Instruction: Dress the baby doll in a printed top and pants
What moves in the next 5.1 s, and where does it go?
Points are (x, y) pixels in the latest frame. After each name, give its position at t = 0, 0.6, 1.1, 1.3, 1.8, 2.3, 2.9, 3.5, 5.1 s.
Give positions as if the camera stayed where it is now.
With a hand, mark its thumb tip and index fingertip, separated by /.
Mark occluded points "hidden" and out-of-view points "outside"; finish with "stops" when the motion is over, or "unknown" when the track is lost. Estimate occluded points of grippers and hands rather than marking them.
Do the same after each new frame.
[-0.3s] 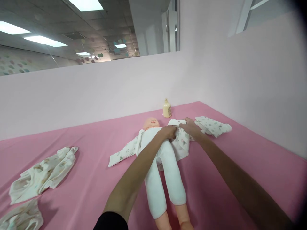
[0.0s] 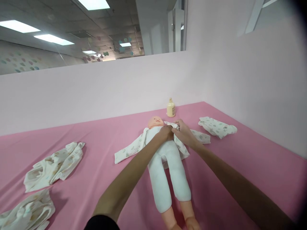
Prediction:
printed long-sleeved baby top: (172, 139) (163, 142) (160, 141) (161, 146) stops
left hand: (175, 135)/(174, 135) (147, 149)/(144, 151) (143, 141)/(141, 140) (158, 148)/(157, 141) (154, 134)/(151, 137) (151, 131)/(149, 133) (154, 128)/(152, 132) (156, 129)/(157, 132) (158, 128)/(158, 132)
right hand: (175, 130)/(173, 125) (180, 137)/(183, 139) (176, 130)/(179, 129) (165, 137)/(168, 136) (168, 131)/(167, 131) (167, 125)/(172, 126) (164, 127)/(169, 128) (161, 126)/(166, 129) (162, 128)/(162, 129)

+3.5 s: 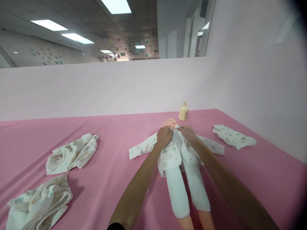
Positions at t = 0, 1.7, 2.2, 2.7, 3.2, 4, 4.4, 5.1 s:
right hand: (177, 128)/(182, 131) (177, 130)/(177, 131) (175, 133)/(172, 134) (173, 133)/(169, 135) (172, 137)/(169, 134) (173, 131)/(172, 130) (173, 132)/(171, 135) unknown

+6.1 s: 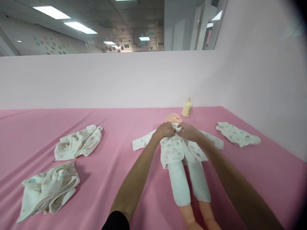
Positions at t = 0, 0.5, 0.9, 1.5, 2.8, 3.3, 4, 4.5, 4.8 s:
left hand: (172, 133)/(169, 133) (164, 128)/(166, 128) (170, 125)/(167, 127) (172, 127)/(170, 128) (177, 124)/(174, 129) (176, 125)/(176, 127) (176, 125)/(172, 130) (175, 128)/(174, 129) (175, 127)/(173, 127)
right hand: (177, 133)/(178, 128) (183, 131)/(182, 130) (180, 131)/(181, 132) (189, 129)/(186, 128) (181, 124)/(187, 129) (179, 126)/(178, 130) (178, 125)/(176, 128) (180, 127)/(172, 125) (180, 127)/(171, 123)

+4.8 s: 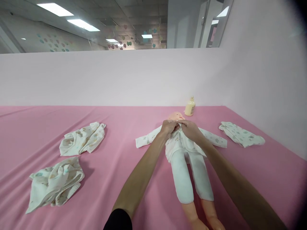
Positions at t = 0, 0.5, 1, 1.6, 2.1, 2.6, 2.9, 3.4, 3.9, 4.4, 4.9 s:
left hand: (178, 126)/(177, 125) (175, 123)/(176, 122) (177, 124)/(175, 124) (179, 123)/(178, 123) (180, 126)/(179, 125) (177, 133)/(175, 134) (177, 126)/(175, 130) (181, 125)/(179, 131) (187, 128)/(183, 133) stops
right hand: (183, 125)/(174, 122) (179, 127)/(172, 122) (179, 127)/(178, 116) (182, 127)/(176, 124) (182, 127)/(181, 121) (183, 133)/(185, 130) (186, 131)/(186, 129) (194, 132)/(202, 131) (192, 128)/(196, 130) stops

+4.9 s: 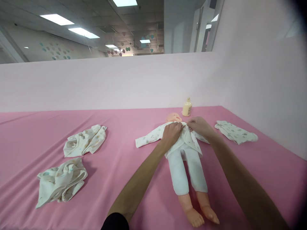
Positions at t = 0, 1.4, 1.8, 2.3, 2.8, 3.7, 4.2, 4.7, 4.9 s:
left hand: (183, 127)/(180, 130) (179, 124)/(178, 131) (177, 124)/(177, 130) (178, 124)/(177, 129) (178, 125)/(176, 129) (177, 122)/(176, 128) stops
right hand: (188, 126)/(191, 128) (179, 124)/(182, 122) (179, 122)/(181, 124) (179, 121)/(179, 123) (178, 122)/(178, 124) (175, 125)/(177, 126) stops

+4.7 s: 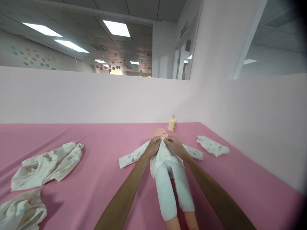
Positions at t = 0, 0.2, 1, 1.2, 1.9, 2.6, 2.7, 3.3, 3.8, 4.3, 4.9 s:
left hand: (164, 138)/(162, 143) (164, 138)/(164, 142) (165, 139)/(165, 142) (164, 139)/(163, 144) (165, 140)/(162, 144) (163, 139)/(162, 143) (164, 140)/(161, 142) (154, 178)/(161, 164) (145, 170)/(148, 166) (144, 174)/(143, 178) (141, 160)/(140, 166)
right hand: (165, 140)/(164, 143) (165, 140)/(164, 142) (163, 141)/(160, 140) (164, 141)/(163, 143) (165, 140)/(164, 141) (166, 140)/(165, 137) (167, 143)/(166, 138) (185, 167)/(177, 161) (191, 161)/(187, 159) (188, 166)/(192, 172) (187, 163)/(191, 167)

